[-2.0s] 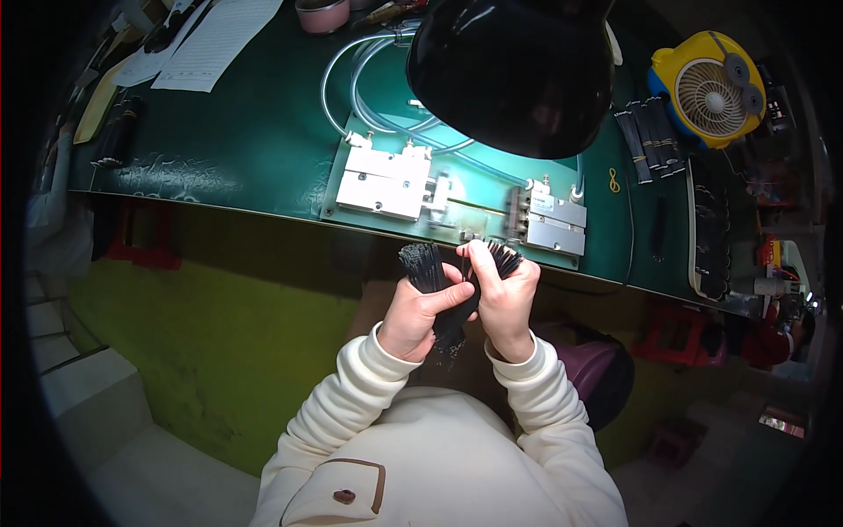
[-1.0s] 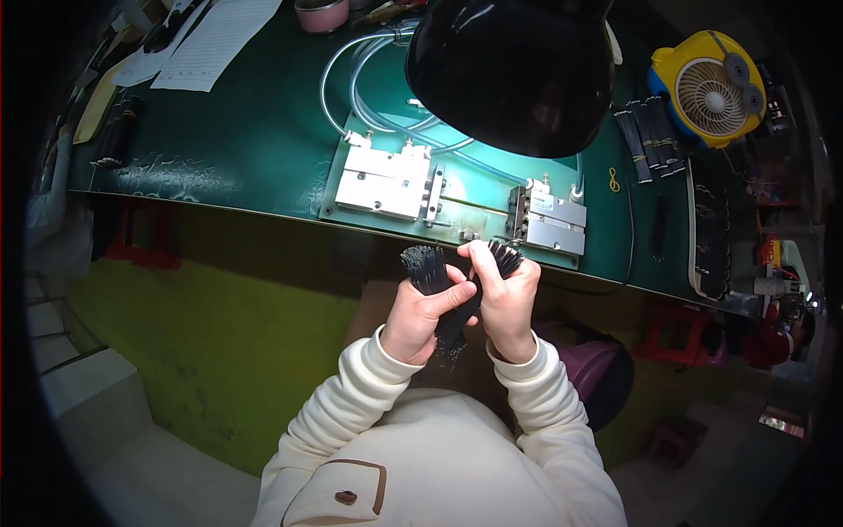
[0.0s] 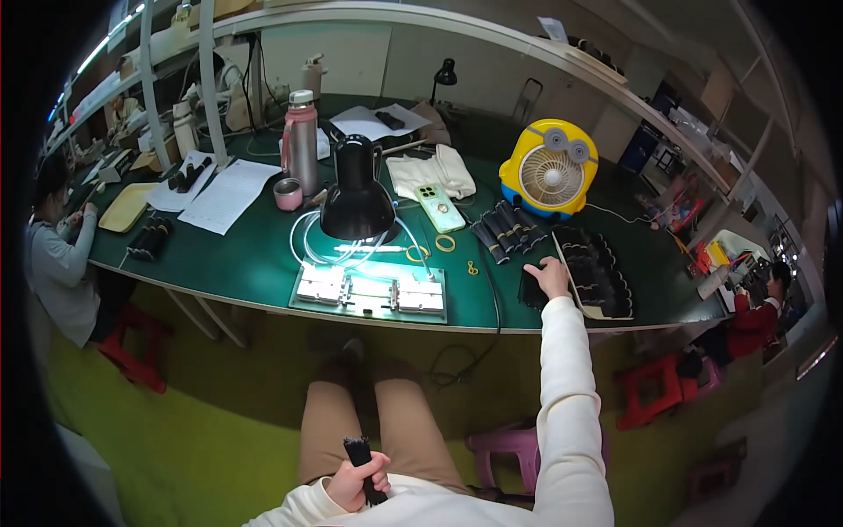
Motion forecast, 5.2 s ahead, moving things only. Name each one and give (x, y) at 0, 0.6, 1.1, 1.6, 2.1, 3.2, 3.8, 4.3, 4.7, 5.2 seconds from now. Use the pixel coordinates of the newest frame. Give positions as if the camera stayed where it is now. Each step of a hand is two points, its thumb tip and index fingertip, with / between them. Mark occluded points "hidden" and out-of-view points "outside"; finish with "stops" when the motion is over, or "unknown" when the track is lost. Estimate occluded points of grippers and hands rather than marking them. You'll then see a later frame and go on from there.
thick bundle of black wires: (365, 470) (414, 470) (422, 487) (393, 438) (382, 401) (362, 345) stops
left hand: (382, 455)/(385, 460) (431, 463)/(434, 457) (434, 485)/(440, 484) (403, 441)/(409, 439) (394, 402)/(399, 397) (375, 341)/(377, 338) unknown
right hand: (531, 263)/(546, 261) (406, 443)/(390, 455) (397, 451)/(390, 437) (398, 413)/(401, 409) (393, 377)/(391, 386) (376, 320)/(370, 328) (375, 321)/(369, 328) (378, 317)/(371, 327) (379, 316)/(373, 326) (375, 324)/(370, 330)

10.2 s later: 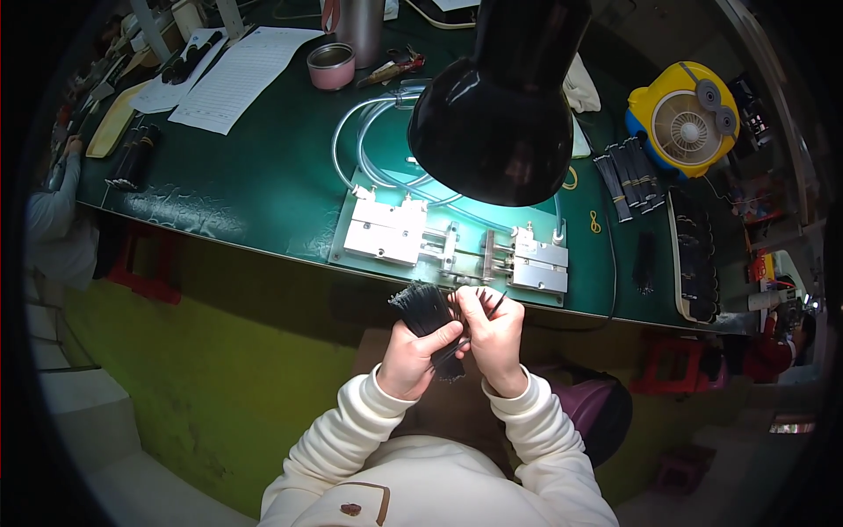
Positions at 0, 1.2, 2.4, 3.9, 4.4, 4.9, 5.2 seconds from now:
thin bundle of black wires: (483, 316) (474, 322) (472, 323) (474, 331) (475, 323) stops

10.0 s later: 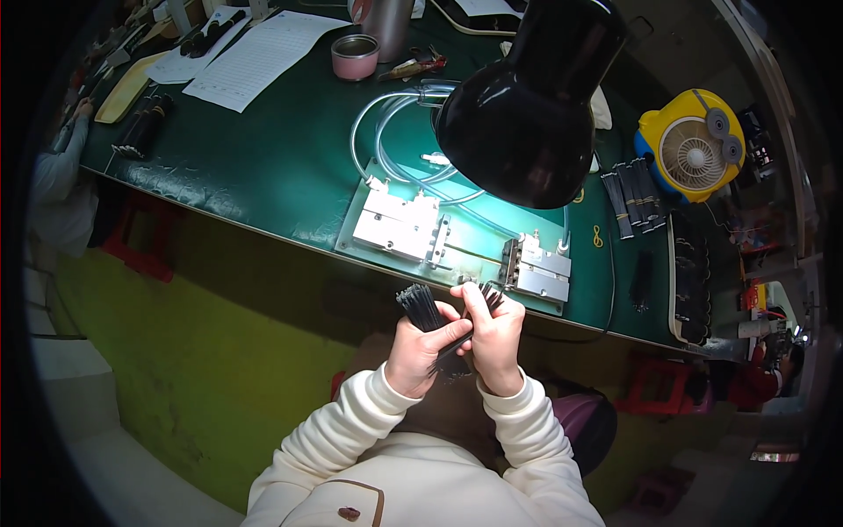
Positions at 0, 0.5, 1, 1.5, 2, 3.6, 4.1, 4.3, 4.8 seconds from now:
thick bundle of black wires: (429, 323) (426, 331) (427, 326) (427, 324) (430, 321) (428, 319) (427, 317) (427, 316) (470, 390)
thin bundle of black wires: (474, 323) (477, 329) (470, 336) (467, 333) (470, 332) (468, 332) (470, 329) (466, 331) (507, 409)
left hand: (463, 322)/(459, 319) (452, 337)/(455, 323) (454, 335)/(459, 320) (455, 327)/(460, 312) stops
right hand: (469, 286)/(454, 295) (470, 296)/(458, 313) (465, 299)/(454, 300) (469, 288)/(454, 294) (471, 289)/(456, 297) (471, 285)/(456, 295) (470, 282)/(454, 294) (468, 281)/(453, 295) (523, 370)/(505, 377)

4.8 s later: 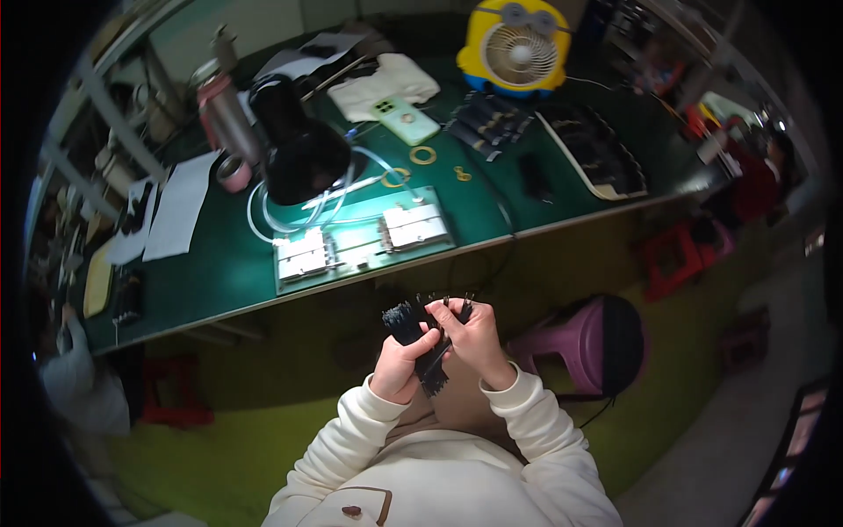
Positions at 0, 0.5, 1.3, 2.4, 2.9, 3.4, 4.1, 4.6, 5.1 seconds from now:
thick bundle of black wires: (414, 340) (465, 362) (387, 327) (364, 319) (364, 319) (361, 316) (358, 321) (364, 327) (362, 317)
thin bundle of black wires: (449, 339) (498, 351) (417, 313) (393, 304) stops
left hand: (435, 333)/(437, 328) (486, 354)/(484, 344) (407, 316)/(406, 306) (383, 306)/(384, 299) (383, 304)/(382, 296) (381, 301)/(380, 295) (376, 312)/(374, 305) (384, 315)/(381, 311) (382, 302)/(384, 297)
right hand: (436, 301)/(431, 316) (482, 323)/(474, 336) (394, 287)/(390, 298) (370, 277)/(365, 290) (371, 274)/(367, 288) (374, 269)/(369, 281) (363, 283)/(364, 295) (369, 287)/(368, 297) (372, 270)/(370, 279)

